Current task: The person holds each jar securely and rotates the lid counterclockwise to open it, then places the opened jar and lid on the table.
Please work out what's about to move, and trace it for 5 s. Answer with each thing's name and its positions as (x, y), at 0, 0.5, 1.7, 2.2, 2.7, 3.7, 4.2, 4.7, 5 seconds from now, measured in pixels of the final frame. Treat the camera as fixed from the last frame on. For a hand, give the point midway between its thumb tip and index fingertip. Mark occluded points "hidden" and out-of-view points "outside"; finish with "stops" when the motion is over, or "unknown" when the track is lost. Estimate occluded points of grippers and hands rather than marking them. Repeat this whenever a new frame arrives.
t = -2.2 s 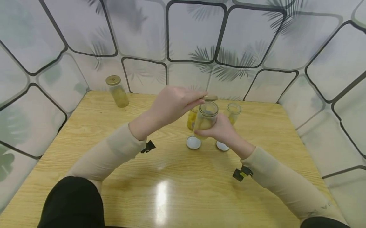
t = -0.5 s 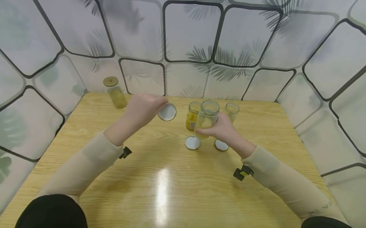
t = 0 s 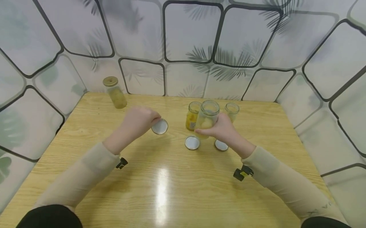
glass jar of pale fruit: (207, 118) (207, 119) (207, 120) (206, 121) (205, 118) (193, 81) (174, 73) (167, 81) (168, 86)
gold jar lid with white underside: (160, 127) (160, 137) (158, 141) stops
left hand: (160, 121) (160, 131) (156, 136) stops
right hand: (197, 124) (198, 126) (198, 127) (197, 127) (197, 123) (181, 89) (165, 81) (161, 87) (161, 92)

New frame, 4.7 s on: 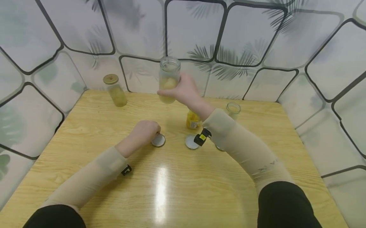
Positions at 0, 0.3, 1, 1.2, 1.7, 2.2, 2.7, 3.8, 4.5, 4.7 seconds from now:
glass jar of pale fruit: (169, 80) (169, 85) (165, 100) (166, 105) (166, 111) (162, 110) stops
left hand: (156, 135) (156, 135) (156, 135) (156, 135) (156, 135) (156, 134) (155, 134) (154, 113) (125, 56) (116, 58)
right hand: (162, 86) (162, 90) (161, 106) (162, 110) (163, 117) (159, 116) stops

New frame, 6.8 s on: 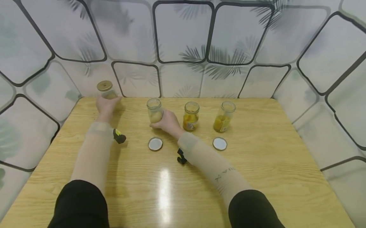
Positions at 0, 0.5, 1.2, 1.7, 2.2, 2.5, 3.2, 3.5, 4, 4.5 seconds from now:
glass jar of pale fruit: (155, 113) (154, 114) (154, 114) (153, 114) (153, 114) (153, 115) (153, 121) stops
glass jar of pale fruit: (110, 97) (110, 98) (111, 99) (108, 100) (111, 96) (115, 96) (131, 104) (137, 108) (143, 111) (150, 114)
gold jar lid with white underside: (105, 85) (105, 86) (105, 88) (102, 89) (105, 81) (111, 78) (130, 86) (136, 90) (144, 95) (151, 100)
left hand: (112, 95) (114, 97) (115, 99) (113, 101) (120, 95) (125, 94) (144, 102) (150, 106) (156, 111) (162, 116)
right hand: (153, 120) (153, 120) (153, 120) (153, 120) (153, 120) (153, 119) (156, 119) (156, 116) (160, 109) (173, 91)

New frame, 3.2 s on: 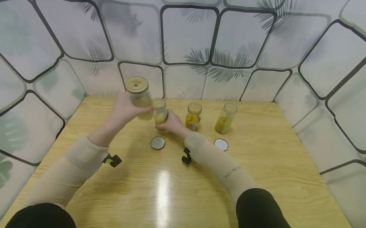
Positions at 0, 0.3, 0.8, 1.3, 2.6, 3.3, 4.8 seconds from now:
glass jar of pale fruit: (141, 100) (147, 104) (154, 108) (159, 112) (168, 118) (168, 118) (163, 118)
gold jar lid with white underside: (137, 85) (144, 89) (151, 94) (158, 99) (169, 105) (169, 104) (162, 105)
left hand: (149, 101) (155, 105) (161, 110) (166, 116) (174, 119) (175, 120) (169, 120)
right hand: (160, 118) (160, 116) (164, 109) (178, 91) (166, 104) (167, 105) (161, 107)

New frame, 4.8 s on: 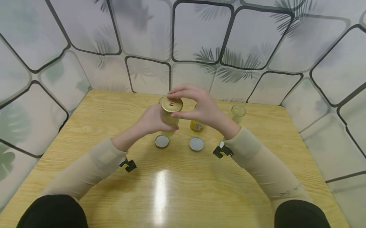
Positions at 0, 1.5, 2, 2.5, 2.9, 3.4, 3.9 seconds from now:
glass jar of pale fruit: (170, 117) (166, 114) (164, 116) (165, 115) (164, 114) (165, 111) (157, 105)
gold jar lid with white underside: (172, 104) (167, 100) (163, 101) (166, 99) (169, 95) (179, 90) (183, 101)
left hand: (176, 119) (172, 116) (170, 117) (171, 118) (171, 118) (171, 116) (164, 110)
right hand: (170, 107) (166, 108) (163, 106) (167, 103) (171, 97) (180, 89) (183, 91)

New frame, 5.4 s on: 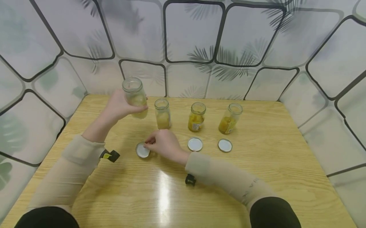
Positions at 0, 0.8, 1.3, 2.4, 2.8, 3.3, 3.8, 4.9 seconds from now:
glass jar of pale fruit: (136, 98) (135, 100) (135, 101) (134, 102) (131, 103) (129, 106) (129, 111) hidden
gold jar lid with white underside: (143, 150) (136, 153) (134, 155) (127, 150) stops
left hand: (146, 102) (145, 103) (145, 102) (142, 102) (140, 103) (135, 108) (134, 112) unknown
right hand: (145, 145) (141, 149) (143, 157) (138, 151) stops

